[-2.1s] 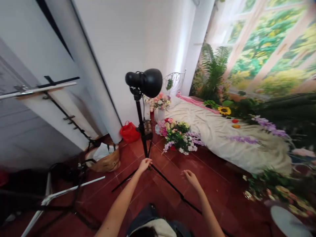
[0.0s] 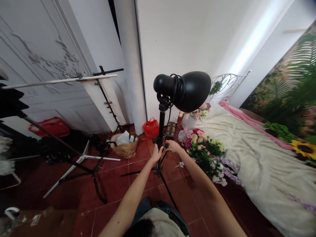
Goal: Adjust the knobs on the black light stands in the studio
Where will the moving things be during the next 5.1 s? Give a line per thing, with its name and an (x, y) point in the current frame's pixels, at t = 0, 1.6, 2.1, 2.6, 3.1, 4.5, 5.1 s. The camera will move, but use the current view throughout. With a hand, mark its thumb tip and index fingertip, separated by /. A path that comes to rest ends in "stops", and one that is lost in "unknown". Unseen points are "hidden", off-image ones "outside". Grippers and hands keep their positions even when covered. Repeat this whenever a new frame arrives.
black light stand with dome reflector lamp: (162, 122) (164, 118) (166, 95) (166, 99) stops

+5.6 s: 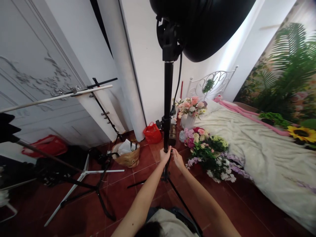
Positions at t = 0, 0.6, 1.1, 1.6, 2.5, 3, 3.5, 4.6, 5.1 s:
black light stand with dome reflector lamp: (167, 105) (167, 105) (168, 105) (171, 106) (173, 151) hidden hidden hidden hidden
left hand: (171, 147)/(171, 150) (171, 147)/(169, 149) (171, 148)/(170, 150) (170, 149)/(169, 151) (186, 192)/(186, 185) unknown

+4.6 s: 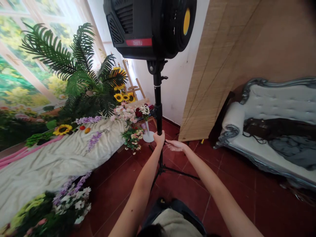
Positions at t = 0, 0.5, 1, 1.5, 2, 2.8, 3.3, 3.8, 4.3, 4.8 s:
black light stand with LED video light: (158, 100) (157, 100) (156, 99) (156, 99) (157, 98) (158, 100) (159, 111) (160, 122) stops
left hand: (163, 131)/(163, 134) (163, 131)/(163, 135) (163, 131)/(162, 135) (163, 131)/(163, 134) (164, 132)/(163, 135) (165, 137)/(163, 138) (167, 140)/(163, 138) (165, 140)/(162, 140) (165, 138)/(163, 138) (166, 137)/(165, 138)
right hand: (166, 141)/(166, 144) (171, 139)/(168, 146) (167, 140)/(167, 143) (169, 146)/(168, 142) (158, 123)/(164, 108) (155, 120)/(158, 112) (157, 129)/(159, 121) (159, 138)/(160, 132) (160, 141)/(162, 132) (169, 141)/(168, 138)

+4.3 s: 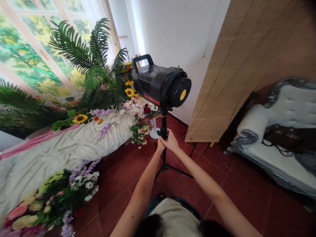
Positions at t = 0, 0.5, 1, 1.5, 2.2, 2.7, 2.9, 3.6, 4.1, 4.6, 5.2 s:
left hand: (168, 136)/(167, 136) (169, 135)/(168, 136) (169, 135)/(168, 137) (169, 135)/(168, 137) (170, 135)/(168, 137) (170, 136)/(168, 137) (170, 135)/(168, 136) (171, 135)/(169, 136) (166, 183)/(167, 184) outside unknown
right hand: (162, 139)/(166, 130) (172, 139)/(171, 137) (173, 141)/(175, 138) (175, 140)/(175, 138) (172, 140)/(173, 137) (171, 142)/(172, 138) (172, 143)/(173, 138) (173, 141)/(174, 140) (173, 143)/(175, 143) (160, 176)/(159, 169) outside

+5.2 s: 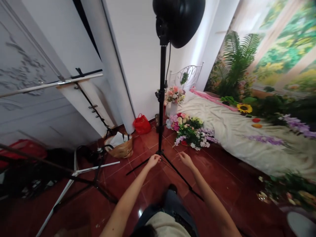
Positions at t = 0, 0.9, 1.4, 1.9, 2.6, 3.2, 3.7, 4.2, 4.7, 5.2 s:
black light stand with dome reflector lamp: (162, 86) (161, 82) (161, 83) (162, 84) (162, 84) (161, 84) (161, 84) (161, 82) (162, 80) (163, 68)
left hand: (161, 156)/(161, 158) (165, 116)/(164, 119) (164, 116)/(164, 119) (164, 117)/(163, 119) (164, 118)/(163, 119) (163, 117)/(163, 119) (163, 117)/(163, 119) (163, 116)/(163, 119) (163, 117)/(163, 120) (165, 116)/(162, 116)
right hand: (180, 155)/(178, 155) (165, 121)/(164, 123) (165, 123)/(164, 123) (167, 125)/(164, 122) (165, 122)/(163, 121) (165, 124)/(162, 120) (164, 121)/(163, 121) (169, 117)/(168, 114) (158, 89)/(160, 89) (158, 76)/(159, 83)

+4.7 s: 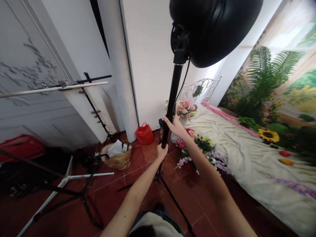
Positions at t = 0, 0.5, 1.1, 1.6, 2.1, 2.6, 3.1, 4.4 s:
black light stand with dome reflector lamp: (171, 105) (176, 91) (171, 120) (168, 127) stops
left hand: (167, 144)/(166, 147) (169, 146)/(165, 143) (165, 154)/(164, 150) stops
right hand: (164, 118)/(167, 116) (166, 103)/(167, 110) (161, 135)/(162, 138) (159, 143)/(161, 142) (170, 149)/(166, 148) (170, 145)/(171, 145) (169, 146)/(167, 146) (168, 158)/(167, 159)

